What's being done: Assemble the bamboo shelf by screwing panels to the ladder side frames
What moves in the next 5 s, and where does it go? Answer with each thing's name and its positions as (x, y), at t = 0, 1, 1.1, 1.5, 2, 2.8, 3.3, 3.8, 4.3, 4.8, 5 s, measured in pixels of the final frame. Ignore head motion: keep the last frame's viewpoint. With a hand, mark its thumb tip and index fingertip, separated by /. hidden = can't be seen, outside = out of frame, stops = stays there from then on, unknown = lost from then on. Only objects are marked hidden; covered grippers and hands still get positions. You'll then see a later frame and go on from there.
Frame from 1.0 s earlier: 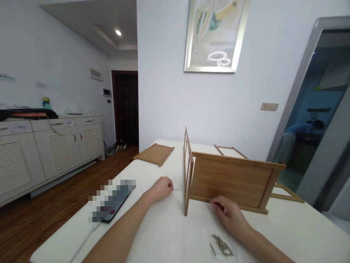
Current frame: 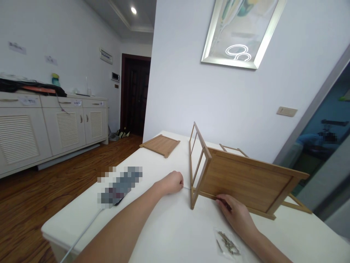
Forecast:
left hand: (180, 185)/(182, 188) (180, 185)/(182, 189) (180, 185)/(182, 189) (180, 185)/(183, 189) (185, 179)/(185, 182) (187, 185)/(184, 185) (182, 185)/(183, 185) stops
right hand: (219, 200)/(215, 198) (207, 193)/(204, 194) stops

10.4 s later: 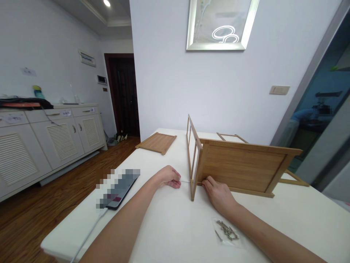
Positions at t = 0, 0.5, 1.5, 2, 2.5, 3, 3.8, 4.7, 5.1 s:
small silver hex key: (185, 182) (185, 181) (181, 184) (186, 174) (186, 142) (187, 129) (193, 139) stops
left hand: (181, 180)/(180, 178) (181, 183)/(181, 180) (179, 179)/(179, 180) (184, 168)/(184, 168) (185, 142)/(182, 143) (184, 125)/(182, 127) (190, 132)/(190, 132) (190, 135)/(189, 135) (190, 135)/(189, 136)
right hand: (209, 185)/(204, 185) (208, 185)/(204, 185) (210, 187)/(206, 189) (211, 188)/(206, 189) (211, 187)/(206, 189) (217, 133)/(206, 131) (205, 140)/(195, 136) stops

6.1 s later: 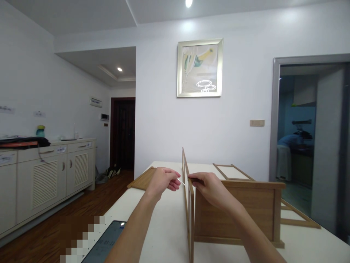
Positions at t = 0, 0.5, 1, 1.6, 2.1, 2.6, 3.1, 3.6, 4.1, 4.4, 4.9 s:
left hand: (178, 178)/(180, 177) (183, 176)/(183, 172) (182, 170)/(181, 174) (182, 177)/(180, 176) (182, 180)/(179, 180) (180, 183)/(178, 188) (178, 182)/(176, 185) (179, 181)/(176, 184) (180, 178)/(177, 183) (179, 178)/(178, 184) (182, 171)/(182, 182)

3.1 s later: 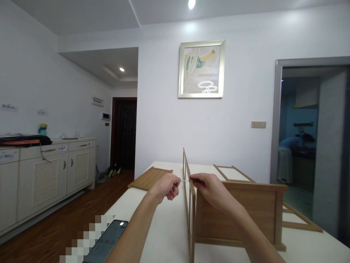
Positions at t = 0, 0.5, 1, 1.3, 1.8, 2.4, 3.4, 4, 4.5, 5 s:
left hand: (179, 182)/(177, 185) (180, 181)/(177, 185) (181, 179)/(178, 183) (180, 179)/(179, 184) (183, 172)/(183, 183) (179, 173)/(181, 178) (180, 175)/(175, 176) (181, 178)/(176, 178) (181, 175)/(176, 178) (180, 175)/(176, 177)

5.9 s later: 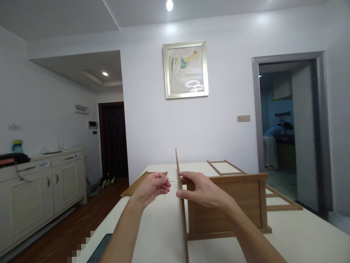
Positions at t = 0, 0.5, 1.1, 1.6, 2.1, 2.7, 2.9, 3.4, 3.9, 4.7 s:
small silver hex key: (173, 181) (173, 181) (173, 181) (174, 181) (173, 182) (174, 181) (174, 181) (174, 182) (172, 182) outside
left hand: (170, 177)/(166, 180) (170, 177)/(167, 181) (170, 178)/(166, 181) (171, 178)/(167, 181) (172, 178)/(168, 183) (168, 182)/(172, 180) (167, 182)/(172, 180) (168, 185)/(171, 181) (167, 181)/(170, 180) outside
right hand: (177, 192)/(177, 177) (177, 193)/(177, 176) (176, 194)/(177, 177) (176, 193)/(177, 178) (176, 194)/(177, 177) (177, 194)/(177, 178) (176, 194)/(177, 183) (177, 194)/(177, 181) (188, 186)/(187, 176) outside

